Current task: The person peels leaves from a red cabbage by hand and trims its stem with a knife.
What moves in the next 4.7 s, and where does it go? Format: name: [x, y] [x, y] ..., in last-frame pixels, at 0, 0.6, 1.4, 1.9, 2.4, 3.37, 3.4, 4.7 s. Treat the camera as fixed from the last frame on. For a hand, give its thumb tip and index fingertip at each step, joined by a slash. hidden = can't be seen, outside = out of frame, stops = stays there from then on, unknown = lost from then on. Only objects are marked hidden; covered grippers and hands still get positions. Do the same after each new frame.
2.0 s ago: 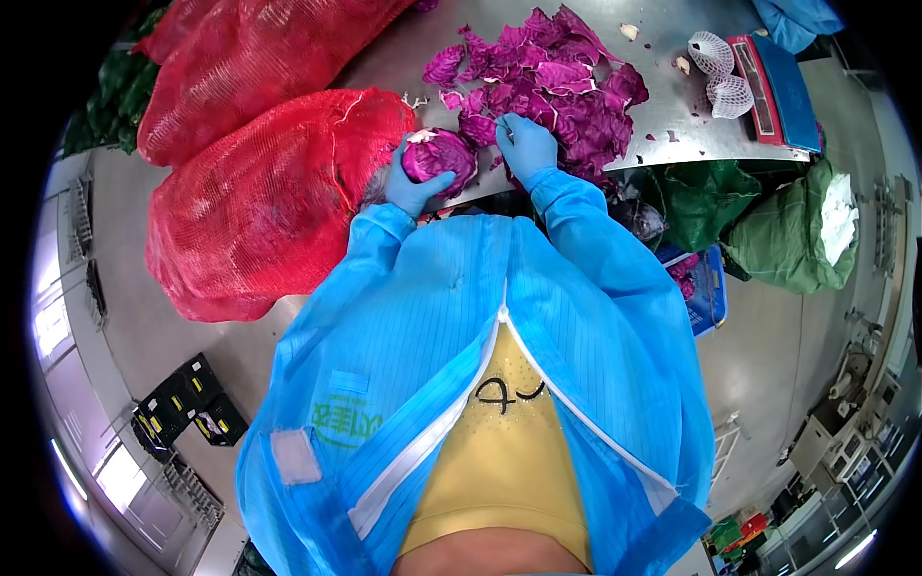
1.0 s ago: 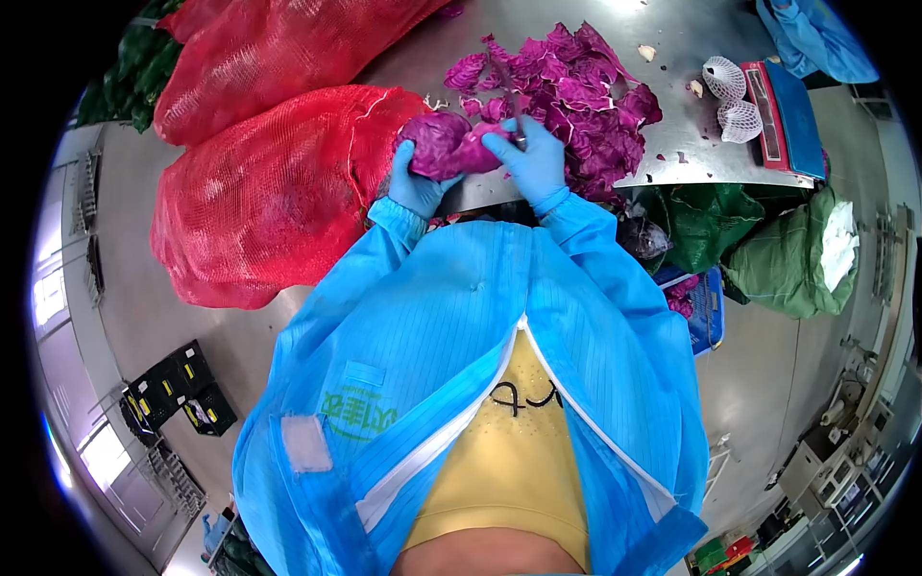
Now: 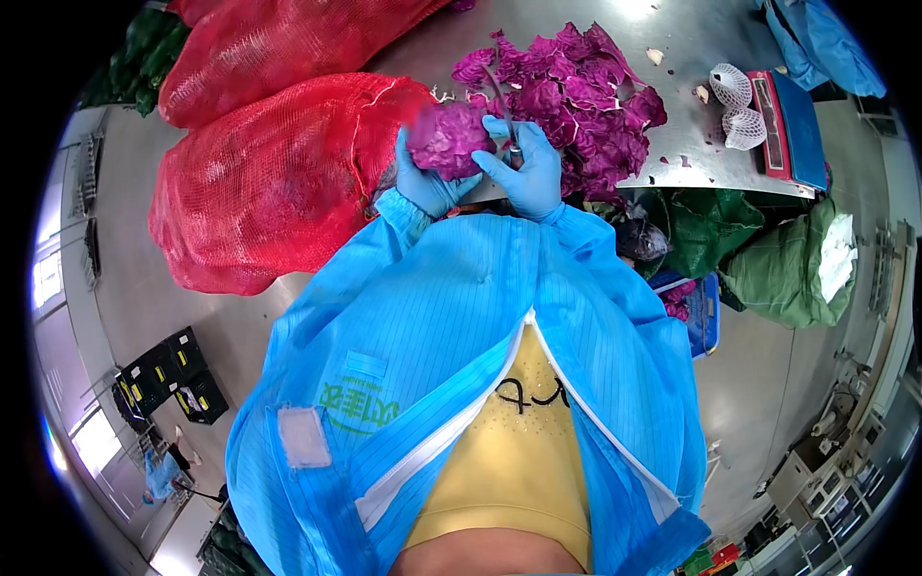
red cabbage head: [448, 138] [447, 136] [493, 136] [445, 127] [457, 146] [470, 149] stops
curved knife with wooden handle: [506, 118] [585, 104] [515, 194] [538, 151] [474, 130] [483, 130] [483, 129] [483, 122]
left hand: [397, 128]/[458, 126] [398, 127]/[456, 119] [478, 172]/[434, 87] [417, 131]/[448, 117] [475, 176]/[426, 119] [485, 177]/[442, 116] stops
right hand: [476, 157]/[492, 127] [551, 120]/[572, 99] [543, 123]/[500, 124] [516, 152]/[502, 155] [484, 153]/[491, 123] [493, 149]/[498, 125] [493, 148]/[499, 124] [497, 142]/[501, 124]

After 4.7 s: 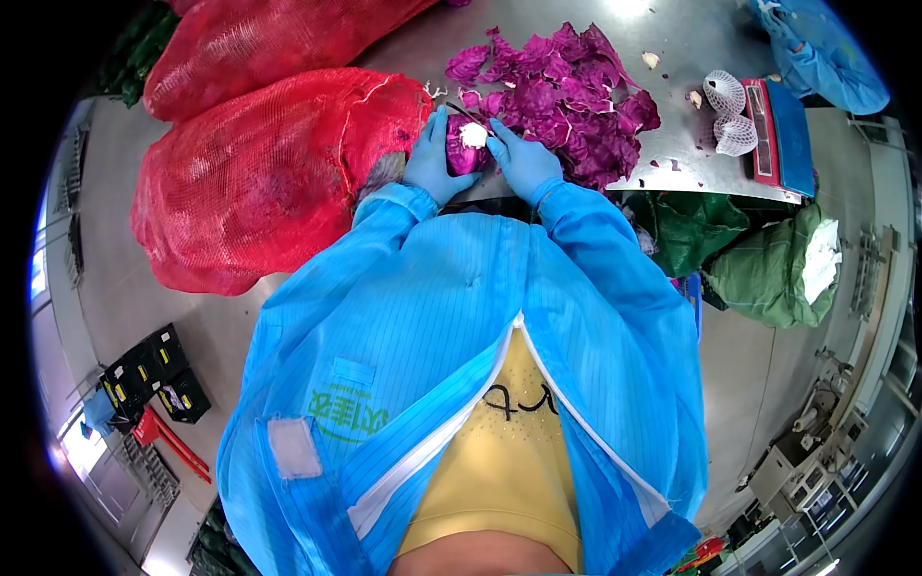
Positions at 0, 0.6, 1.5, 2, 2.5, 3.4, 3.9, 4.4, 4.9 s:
red cabbage head: [467, 145] [471, 143] [461, 154] [457, 157] stops
curved knife with wooden handle: [477, 121] [488, 125] [493, 119] [502, 101] [508, 135] [467, 121] [470, 113] [473, 120] [466, 123]
left hand: [475, 173]/[439, 109] [478, 172]/[439, 109] [465, 184]/[432, 121] [464, 190]/[427, 127] stops
right hand: [490, 142]/[494, 124] [493, 141]/[499, 123] [480, 122]/[488, 114] [480, 128]/[488, 121] [479, 144]/[495, 124] [470, 140]/[480, 138] [470, 139]/[480, 134] [484, 139]/[487, 125] [477, 141]/[477, 131]

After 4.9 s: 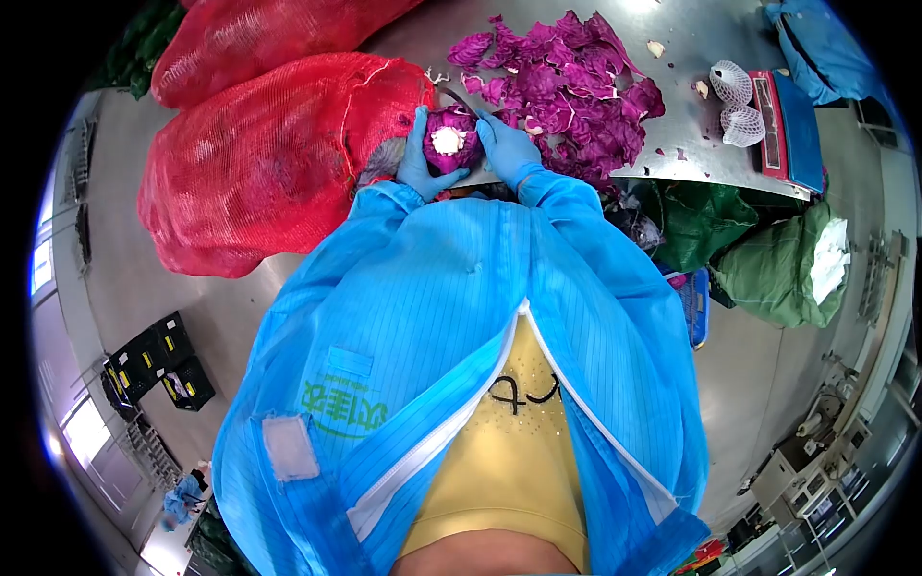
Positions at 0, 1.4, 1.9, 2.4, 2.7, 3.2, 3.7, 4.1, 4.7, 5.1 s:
red cabbage head: [452, 141] [461, 156] [473, 173] [474, 138] [449, 118] [442, 123] [446, 128] [448, 134] [440, 139] [439, 141]
curved knife with wooden handle: [467, 107] [445, 80] [536, 81] [500, 90] [506, 82] [528, 83] [500, 91] [507, 94] [509, 99] [498, 104]
left hand: [464, 174]/[422, 111] [457, 187]/[453, 133] [460, 203]/[476, 171] [471, 181]/[445, 95] [439, 146]/[448, 100] [423, 122]/[439, 110] [426, 135]/[448, 114] [433, 141]/[444, 116] [419, 143]/[437, 127] [421, 147]/[438, 123]
right hand: [478, 124]/[478, 115] [470, 94]/[469, 79] [521, 108]/[530, 88] [486, 105]/[486, 112] [496, 98]/[498, 111] [514, 117]/[525, 119] [486, 115]/[490, 95] [493, 124]/[500, 115] [494, 129]/[499, 104] [480, 138]/[480, 129]

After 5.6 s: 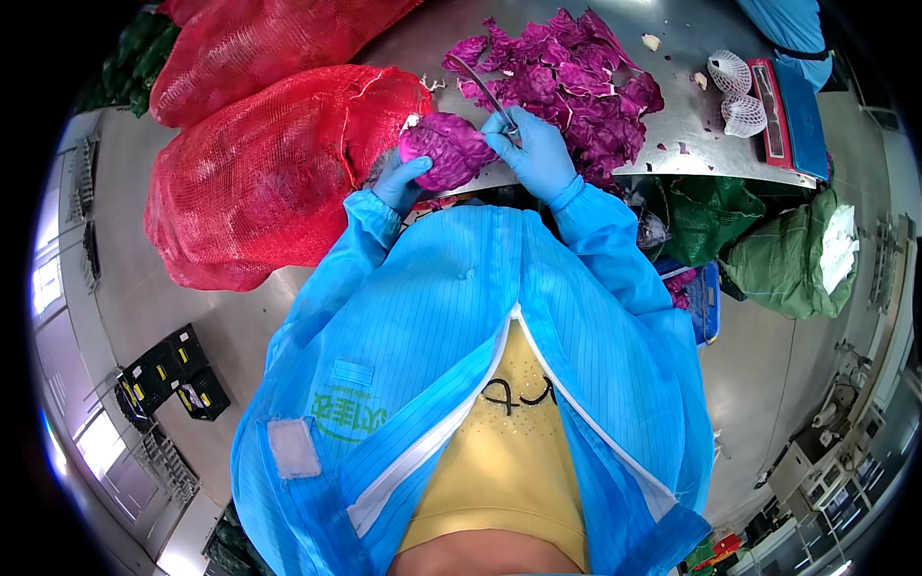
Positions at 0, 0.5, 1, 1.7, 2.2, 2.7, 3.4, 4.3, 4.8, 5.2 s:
red cabbage head: [442, 151] [453, 162] [456, 154] [453, 140] [444, 136] [436, 131] [481, 129] [474, 163] stops
curved knife with wooden handle: [494, 104] [515, 79] [559, 64] [500, 90] [502, 113] [537, 100] [538, 106] [563, 96] [537, 88] [546, 77]
left hand: [426, 159]/[436, 130] [447, 174]/[448, 138] [457, 176]/[449, 119] [466, 175]/[427, 104] [443, 154]/[431, 117] [403, 130]/[436, 119] [452, 178]/[426, 90] [472, 202]/[472, 113] [466, 204]/[469, 117] [475, 202]/[475, 117]
right hand: [488, 137]/[495, 130] [500, 107]/[509, 100] [536, 80]/[546, 81] [474, 135]/[482, 126] [476, 142]/[483, 111] [504, 126]/[509, 108] [540, 134]/[498, 118] [524, 133]/[512, 107] [521, 125]/[510, 123] [519, 121]/[510, 118]

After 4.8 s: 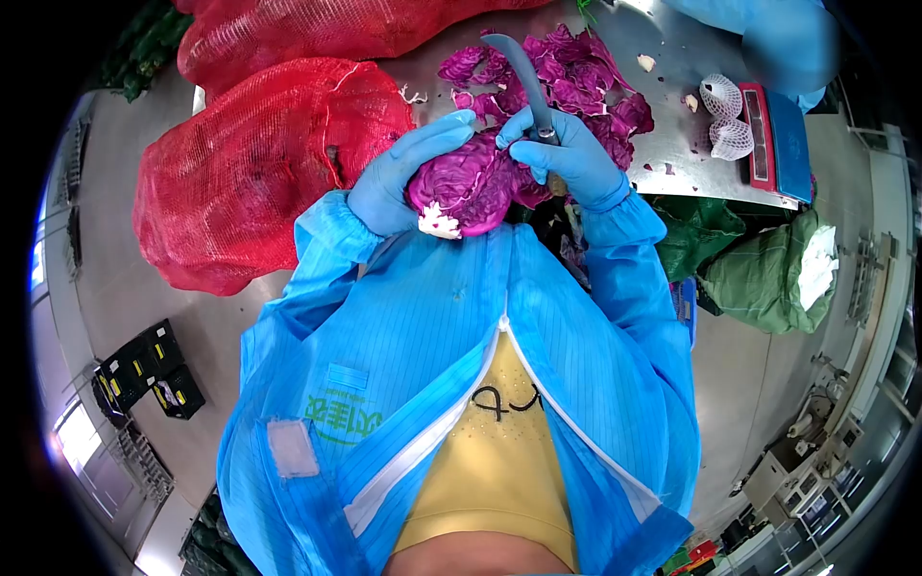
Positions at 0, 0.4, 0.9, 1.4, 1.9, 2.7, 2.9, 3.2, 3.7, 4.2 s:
curved knife with wooden handle: [537, 109] [547, 100] [543, 81] [525, 121] [549, 95] [656, 157] [622, 116] [558, 180] [529, 131] [531, 129]
left hand: [457, 220]/[469, 135] [467, 219]/[475, 135] [468, 222]/[474, 140] [467, 219]/[487, 141] [468, 220]/[486, 141] [444, 179]/[479, 147] [435, 176]/[472, 147] [442, 168]/[486, 142] [465, 198]/[492, 138] [469, 223]/[496, 151]
right hand: [518, 146]/[507, 142] [517, 142]/[508, 138] [523, 110]/[515, 86] [524, 161]/[520, 150] [538, 128]/[537, 97] [569, 178]/[579, 156] [576, 152]/[584, 120] [517, 188]/[520, 141] [516, 180]/[524, 144] [516, 189]/[513, 160]

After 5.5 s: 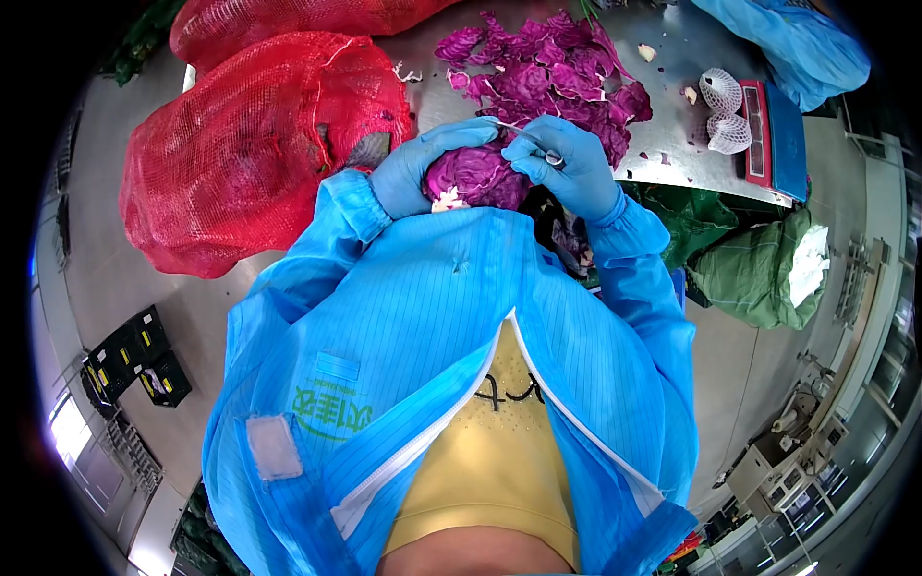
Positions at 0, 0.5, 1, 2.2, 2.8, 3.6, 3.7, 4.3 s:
red cabbage head: hidden [463, 155] [459, 156] [422, 127] [425, 142] [439, 161] [441, 166] [456, 185]
curved knife with wooden handle: [524, 137] [526, 107] [496, 117] [497, 87] [468, 105] [452, 102] [432, 118] [424, 169]
right hand: [516, 166]/[513, 153] [503, 145]/[505, 114] [501, 154]/[499, 123] [475, 112]/[472, 107] [439, 148]/[458, 119] [454, 144]/[448, 120] [455, 144]/[446, 123] [458, 169]/[452, 154]

